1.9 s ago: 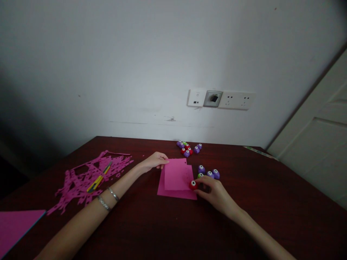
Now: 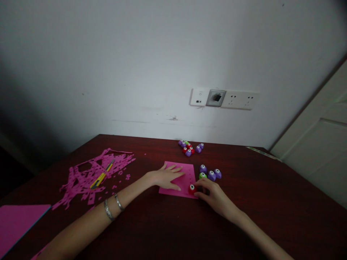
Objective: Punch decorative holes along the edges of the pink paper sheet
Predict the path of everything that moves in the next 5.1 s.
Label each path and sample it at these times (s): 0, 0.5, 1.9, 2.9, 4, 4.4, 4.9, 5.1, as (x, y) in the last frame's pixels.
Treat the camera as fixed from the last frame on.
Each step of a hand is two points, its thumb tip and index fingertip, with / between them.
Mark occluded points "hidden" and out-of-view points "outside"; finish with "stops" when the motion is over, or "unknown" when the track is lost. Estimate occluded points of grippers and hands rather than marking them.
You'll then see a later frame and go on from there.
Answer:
right hand: (196, 192)/(192, 187) (197, 191)/(195, 185) (189, 188)/(201, 193) (193, 189)/(200, 194) (192, 188)/(201, 197) (190, 187)/(198, 197) (199, 194)/(197, 190) (199, 197)/(194, 190)

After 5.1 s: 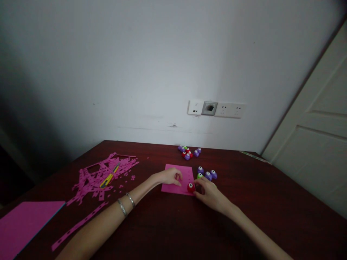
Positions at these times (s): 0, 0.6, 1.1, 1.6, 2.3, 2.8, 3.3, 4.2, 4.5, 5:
small pink paper sheet: (181, 179) (181, 179) (181, 179) (180, 176) (181, 170) (180, 170) (179, 171) (179, 179) stops
red craft punch: (191, 188) (191, 187) (192, 187) (192, 181) (194, 179) (192, 180) (199, 177) (219, 185) stops
left hand: (181, 187)/(182, 182) (181, 187)/(182, 181) (181, 187)/(182, 182) (173, 159)/(170, 162) (177, 167)/(176, 169) (177, 167)/(176, 169) (175, 167)/(175, 169) (176, 177)/(171, 169) (177, 177)/(171, 166) (179, 156)/(178, 157)
right hand: (197, 191)/(192, 186) (194, 190)/(190, 187) (195, 192)/(191, 186) (195, 185)/(192, 180) (196, 184)/(193, 178) (195, 185)/(192, 180) (201, 180)/(199, 175) (220, 188)/(219, 185) (221, 189)/(219, 184) (225, 177)/(227, 185)

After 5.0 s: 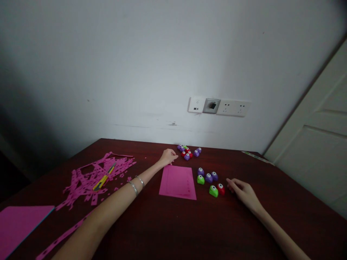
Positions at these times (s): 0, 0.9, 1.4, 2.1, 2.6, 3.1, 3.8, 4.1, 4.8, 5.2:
red craft punch: (184, 154) (184, 153) (184, 153) (180, 153) (179, 171) (181, 180) (185, 182) (190, 180) (197, 188) (196, 189)
left hand: (178, 157)/(177, 157) (184, 157)/(183, 156) (186, 157)/(183, 154) (180, 156)/(179, 156) (176, 174)/(179, 172) (177, 182)/(183, 180) (180, 185)/(187, 185) (178, 179)/(187, 175) (172, 175)/(170, 168) (171, 174)/(171, 167)
right hand: (227, 180)/(229, 189) (227, 179)/(230, 189) (227, 180)/(230, 189) (227, 182)/(229, 190) (227, 183)/(229, 191) (197, 187)/(194, 180) (188, 187)/(185, 181) (191, 185)/(191, 181) (199, 195)/(198, 190) (198, 196)/(196, 191)

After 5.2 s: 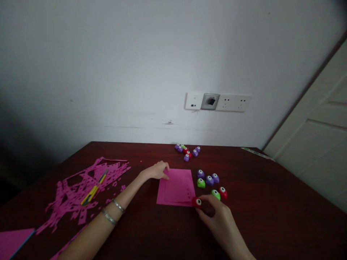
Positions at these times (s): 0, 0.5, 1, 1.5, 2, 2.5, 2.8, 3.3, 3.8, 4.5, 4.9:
red craft punch: (197, 202) (198, 201) (202, 200) (202, 199) (201, 200) (199, 202) (198, 202) (194, 204) (191, 201) stops
left hand: (169, 180)/(168, 171) (169, 174)/(168, 174) (169, 170)/(168, 171) (168, 170)/(167, 171) (169, 171)/(168, 171) (169, 172)/(169, 173) (169, 172)/(169, 173) (171, 174)/(170, 175) (169, 175)/(169, 176) (176, 198)/(176, 175) (172, 202)/(176, 177)
right hand: (200, 207)/(197, 201) (200, 206)/(198, 201) (201, 203)/(202, 203) (201, 203)/(202, 203) (200, 203)/(202, 204) (198, 204)/(201, 205) (197, 205)/(200, 206) (194, 207)/(197, 208) (189, 207)/(194, 204) (193, 210)/(190, 200) (191, 207)/(188, 202)

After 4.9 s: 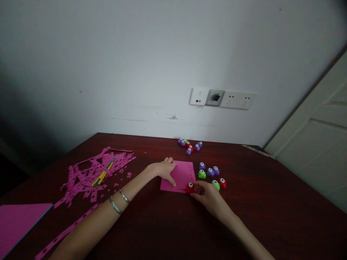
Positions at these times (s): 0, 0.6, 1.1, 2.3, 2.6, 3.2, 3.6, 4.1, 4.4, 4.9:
left hand: (175, 188)/(178, 167) (174, 188)/(179, 167) (175, 185)/(179, 167) (195, 187)/(183, 193) (194, 187)/(182, 189) (192, 186)/(181, 189) (194, 189)/(182, 190) (179, 179)/(177, 175) stops
right hand: (192, 193)/(189, 188) (192, 192)/(190, 189) (193, 190)/(193, 182) (186, 183)/(199, 193) (186, 184)/(195, 195) (183, 184)/(195, 192) (183, 183)/(196, 194) (188, 185)/(194, 192) (186, 189)/(195, 193) (186, 191)/(192, 193)

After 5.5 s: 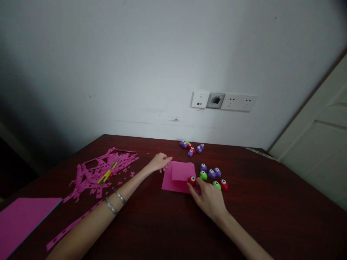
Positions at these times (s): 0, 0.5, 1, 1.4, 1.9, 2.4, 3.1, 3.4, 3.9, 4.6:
left hand: (174, 158)/(169, 164) (179, 167)/(174, 170) (178, 168)/(174, 168) stops

